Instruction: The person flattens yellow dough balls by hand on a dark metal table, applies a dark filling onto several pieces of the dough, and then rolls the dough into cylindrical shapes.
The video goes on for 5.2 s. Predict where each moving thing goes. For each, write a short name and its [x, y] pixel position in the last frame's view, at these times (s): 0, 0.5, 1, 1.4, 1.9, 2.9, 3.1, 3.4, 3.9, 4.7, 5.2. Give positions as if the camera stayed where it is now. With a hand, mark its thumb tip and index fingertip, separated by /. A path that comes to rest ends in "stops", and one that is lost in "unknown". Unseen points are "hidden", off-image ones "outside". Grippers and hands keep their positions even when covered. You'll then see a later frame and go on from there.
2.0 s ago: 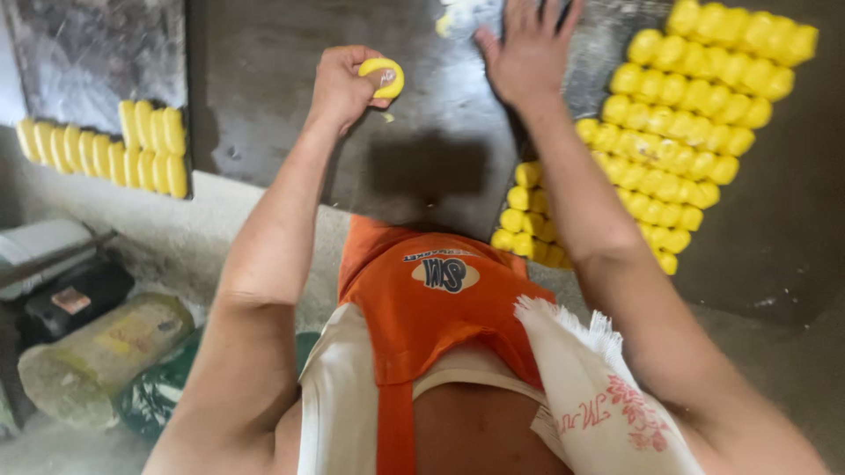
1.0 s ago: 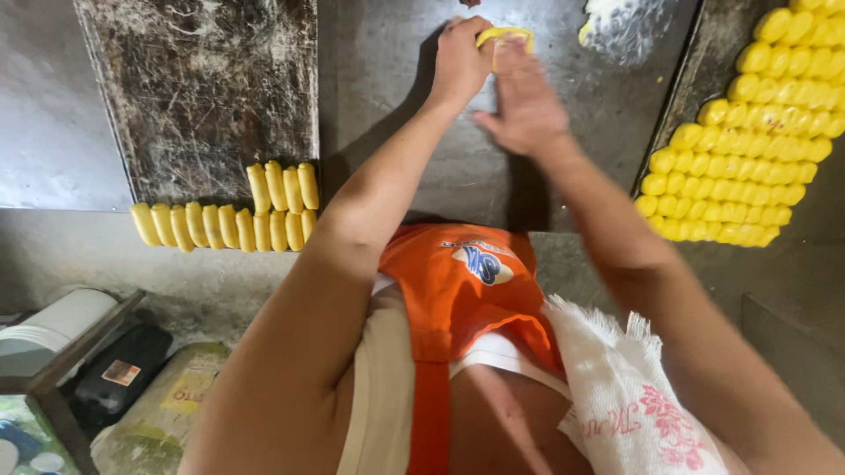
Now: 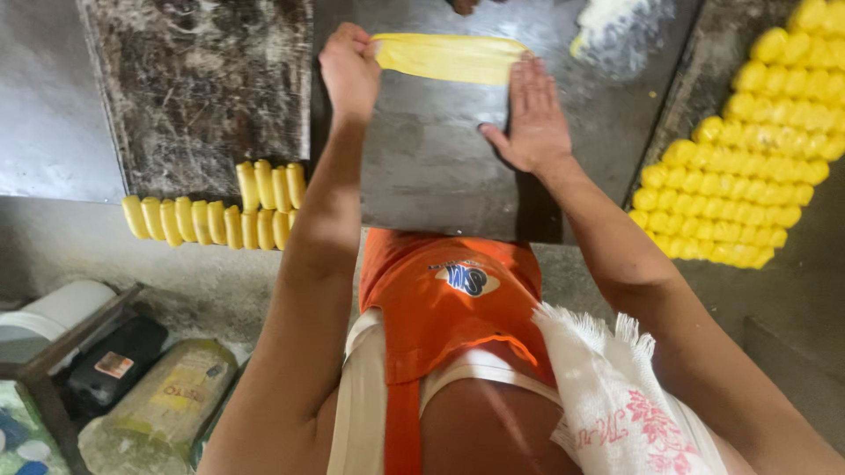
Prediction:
yellow dough piece: [449, 57] [424, 67] [424, 67] [424, 67] [424, 67] [424, 67] [424, 67] [424, 67] [424, 67] hidden hidden
yellow dough piece: hidden hidden [580, 27] [418, 118] [417, 119] [421, 111] [414, 107] [393, 122] stops
left hand: [378, 41]/[367, 38] [657, 63]/[652, 44] [576, 12]/[569, 22] [424, 118]/[419, 107] [417, 109]/[414, 110] [363, 98]/[353, 87] [352, 94]/[335, 83] [428, 78]/[414, 65] unknown
right hand: [480, 132]/[515, 66] [662, 165]/[707, 144] [658, 159]/[696, 131] [527, 77]/[554, 39] [400, 160]/[422, 111] [351, 175]/[378, 105] [382, 166]/[402, 98] [559, 157]/[599, 123] [629, 181]/[664, 162] unknown

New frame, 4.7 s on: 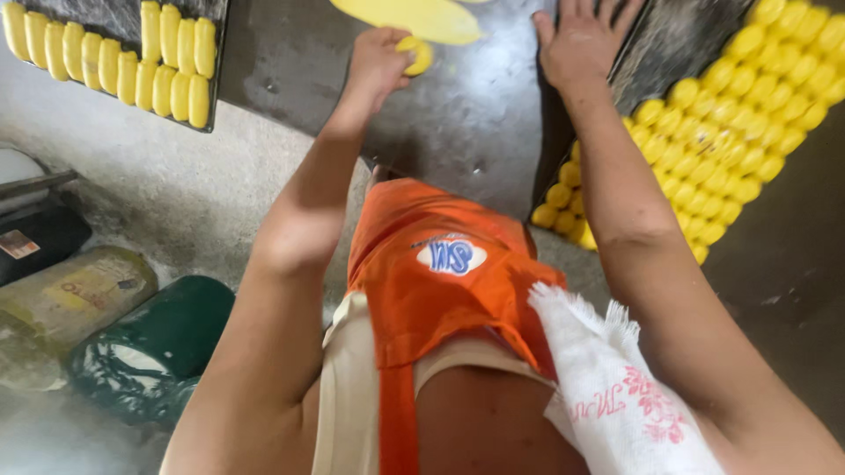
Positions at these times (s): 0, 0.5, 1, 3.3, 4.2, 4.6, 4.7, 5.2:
yellow dough piece: [415, 55] [437, 48] [448, 44] [416, 25] stops
yellow dough piece: hidden hidden hidden [380, 54] [363, 50] [373, 47] [365, 39] [428, 83]
left hand: [413, 53]/[412, 37] [422, 40]/[417, 31] [397, 27]/[396, 10] [378, 48]/[374, 40] [346, 39]/[343, 27] [313, 17]/[296, 2] [313, 9]/outside [398, 6]/outside

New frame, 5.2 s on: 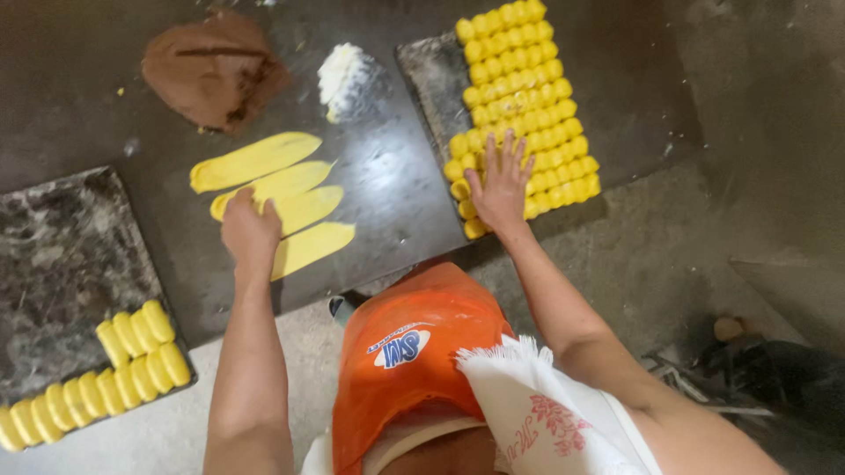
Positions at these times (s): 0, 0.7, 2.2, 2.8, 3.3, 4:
left hand: [271, 202]/[253, 191] [551, 5]/outside [351, 237]/[345, 232] [336, 253]/[330, 247] [304, 262]/[298, 258] [293, 262]/[290, 260]
right hand: [459, 180]/[481, 144] [617, 101]/[640, 62] [352, 294]/[348, 250] [340, 306]/[347, 245] [315, 314]/[310, 256] [407, 234]/[396, 192]

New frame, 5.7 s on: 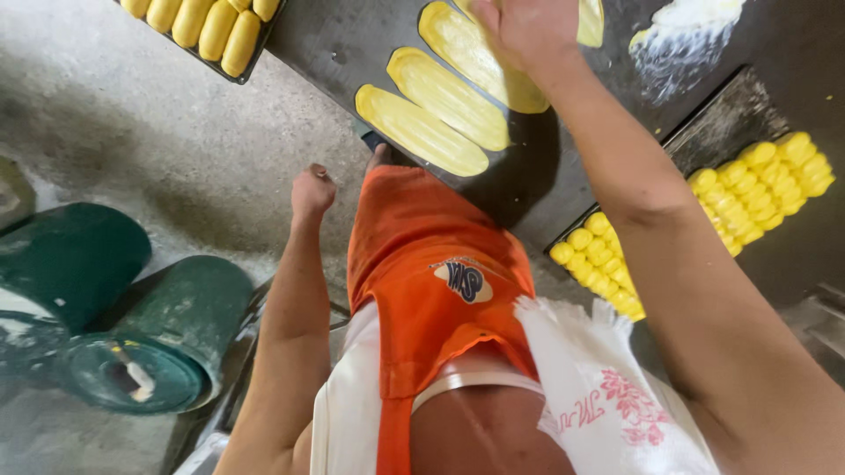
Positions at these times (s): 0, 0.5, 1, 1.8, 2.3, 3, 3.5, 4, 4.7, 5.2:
left hand: [326, 173]/[326, 167] [330, 175]/[327, 169] [331, 174]/[330, 168] [331, 167]/[329, 161] [339, 169]/[336, 163] [342, 160]/[340, 154] [349, 161]/[340, 155] [352, 161]/[342, 156] [353, 159]/[340, 156] [347, 162]/[336, 157]

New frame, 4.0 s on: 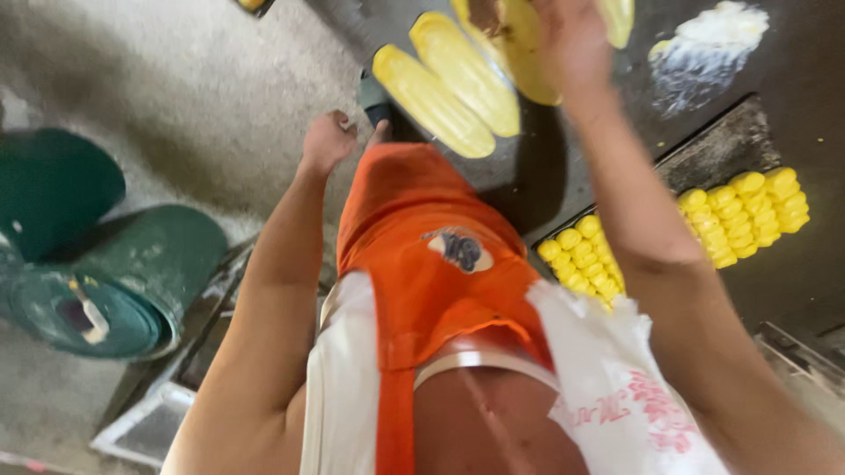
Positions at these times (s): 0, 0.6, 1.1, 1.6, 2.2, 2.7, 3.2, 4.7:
yellow dough piece: [433, 102] [433, 102] [433, 102] [444, 87] [471, 97] [478, 83] [447, 71] hidden
left hand: [354, 129]/[344, 121] [355, 127]/[341, 121] [349, 129]/[337, 121] [405, 100]/[399, 48] unknown
right hand: [516, 28]/[521, 13] [467, 134]/[476, 86] unknown

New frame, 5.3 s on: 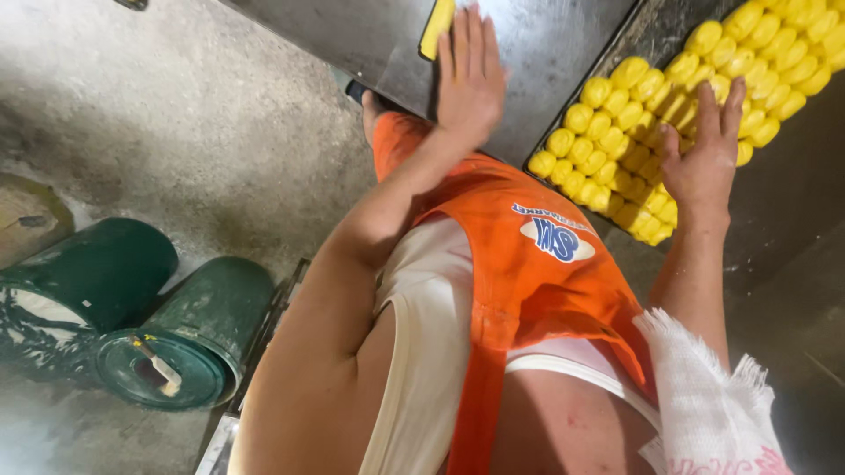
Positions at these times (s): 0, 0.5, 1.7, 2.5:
yellow dough piece: [659, 44] [659, 44] outside outside
yellow dough piece: [437, 26] [497, 53] hidden hidden
left hand: [497, 66]/[470, 19] [489, 66]/[483, 29] outside outside

